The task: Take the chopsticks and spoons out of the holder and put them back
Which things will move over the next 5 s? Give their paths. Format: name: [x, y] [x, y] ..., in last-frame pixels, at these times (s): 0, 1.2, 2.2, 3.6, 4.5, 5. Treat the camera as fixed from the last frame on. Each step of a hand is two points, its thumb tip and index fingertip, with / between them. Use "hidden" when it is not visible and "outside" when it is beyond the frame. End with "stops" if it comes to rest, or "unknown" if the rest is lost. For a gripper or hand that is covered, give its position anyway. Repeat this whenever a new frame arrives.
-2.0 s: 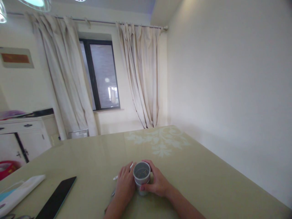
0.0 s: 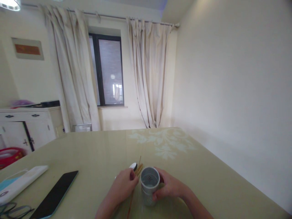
gray utensil holder: [150, 187] [153, 192] stops
wooden chopstick: [134, 186] [159, 161] [153, 166] [152, 167] [152, 167] hidden
wooden chopstick: hidden hidden hidden [165, 162] [154, 168] hidden
left hand: [137, 175]/[135, 181] [144, 168]/[146, 169] [136, 178]/[136, 181] [147, 169]/[149, 169] [139, 164]/[141, 169] [134, 178]/[134, 180]
right hand: [154, 205]/[145, 175] [160, 159]/[157, 161] [151, 164]/[150, 169] [171, 151]/[169, 150] [155, 159]/[152, 167] [154, 159]/[153, 170]

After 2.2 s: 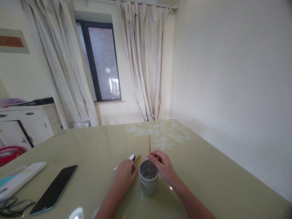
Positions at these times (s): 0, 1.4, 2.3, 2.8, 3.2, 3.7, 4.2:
wooden chopstick: hidden [162, 153] [151, 159] hidden hidden hidden hidden
wooden chopstick: hidden hidden hidden [135, 164] [140, 164] [170, 146] [161, 152]
left hand: [135, 168]/[135, 171] [144, 160]/[147, 160] [137, 156]/[139, 160] [133, 169]/[133, 171] [142, 164]/[142, 166] [133, 160]/[134, 163] [132, 167]/[132, 169]
right hand: [148, 155]/[148, 160] [168, 142]/[166, 142] [152, 150]/[150, 158] [152, 151]/[151, 161] [146, 159]/[147, 166] [178, 138]/[176, 141] [163, 145]/[163, 138]

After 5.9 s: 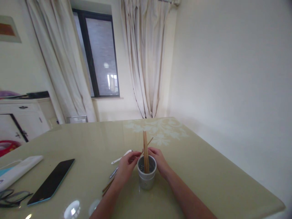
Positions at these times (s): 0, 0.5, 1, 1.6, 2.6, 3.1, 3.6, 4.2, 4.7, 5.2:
wooden chopstick: [140, 156] [170, 139] [151, 151] hidden hidden hidden hidden hidden hidden hidden
wooden chopstick: hidden hidden hidden [133, 161] [153, 150] [152, 150] [149, 150] [149, 150] hidden hidden
wooden chopstick: hidden hidden hidden hidden hidden [132, 157] [136, 158] [172, 143] [151, 150] [151, 151]
left hand: [140, 157]/[141, 154] [128, 156]/[128, 158] [127, 163]/[126, 165] [132, 162]/[133, 163] [125, 161]/[127, 163] [129, 158]/[130, 160] [139, 155]/[141, 156] [135, 150]/[140, 150] [141, 155]/[143, 153] [139, 152]/[143, 152]
right hand: [146, 148]/[144, 154] [174, 135]/[172, 135] [150, 146]/[148, 145] [144, 150]/[144, 157] [152, 143]/[151, 142] [150, 149]/[150, 146] [148, 150]/[145, 153] [181, 137]/[179, 137] [151, 142]/[152, 144] [147, 148]/[148, 153]

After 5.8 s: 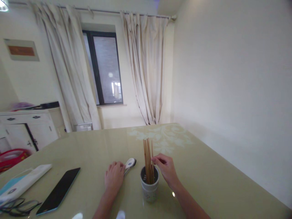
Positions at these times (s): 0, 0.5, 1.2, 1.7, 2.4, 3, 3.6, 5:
white ceramic spoon: [128, 165] [129, 155] [151, 163] [148, 171] [145, 176] stops
large metal spoon: [129, 168] [129, 168] [129, 168] [129, 168] [141, 165] [153, 160] [155, 169] [156, 170]
small long-handled metal spoon: [118, 182] [118, 182] [118, 182] [118, 182] [118, 182] [118, 182] [130, 163] [143, 159]
left hand: [123, 165]/[123, 168] [125, 160]/[126, 160] [131, 169]/[133, 161] [127, 169]/[127, 171] [136, 169]/[139, 166] [132, 163]/[135, 158] [127, 165]/[128, 169] [145, 155]/[143, 160]
right hand: [151, 157]/[152, 162] [156, 157]/[153, 159] [158, 162]/[152, 161] [152, 164]/[150, 165] [153, 166]/[150, 158] [167, 155]/[162, 155] [161, 156]/[158, 162] [156, 156]/[152, 166]

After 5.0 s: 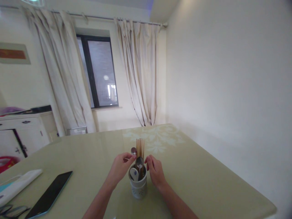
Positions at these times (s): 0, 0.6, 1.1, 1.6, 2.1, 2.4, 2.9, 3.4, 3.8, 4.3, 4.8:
gray utensil holder: [138, 184] [138, 184] [138, 184] [138, 183] [139, 178] [140, 174] [154, 158] [172, 151] stops
small long-handled metal spoon: [135, 158] [136, 158] [138, 161] [170, 138] stops
left hand: [137, 154]/[135, 160] [135, 153]/[135, 146] [134, 153]/[136, 155] unknown
right hand: [148, 155]/[144, 165] [145, 157]/[146, 168] [146, 158]/[145, 168] [144, 161]/[143, 170] [144, 173]/[137, 162] [136, 179]/[138, 160] [149, 157]/[154, 150] [167, 148]/[173, 146] [163, 150]/[172, 143] [127, 191]/[126, 182] [129, 187]/[126, 180]

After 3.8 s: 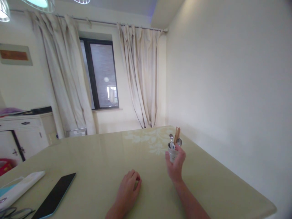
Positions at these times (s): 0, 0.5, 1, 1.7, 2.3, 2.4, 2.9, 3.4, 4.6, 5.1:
gray utensil holder: [174, 153] [174, 153] [174, 153] [174, 153] [160, 158] [150, 164] [133, 184] [133, 183] stops
bunch of wooden chopsticks: [177, 137] [177, 137] [177, 137] [177, 137] [177, 137] [177, 137] [177, 137] [134, 164] [135, 161] [106, 138]
left hand: [140, 181]/[141, 183] [147, 189]/[152, 185] [147, 189]/[152, 183] [135, 171]/[130, 182] [137, 170]/[135, 178] [133, 166]/[133, 169] [117, 152]/[125, 149] [137, 151]/[137, 151] [138, 141]/[139, 149] [89, 124]/[96, 126]
right hand: [166, 152]/[175, 146] [132, 193]/[130, 184] [133, 189]/[130, 182] [172, 147]/[184, 145] [157, 156]/[163, 150] [147, 164]/[152, 154] [129, 195]/[133, 168] [127, 197]/[131, 172] stops

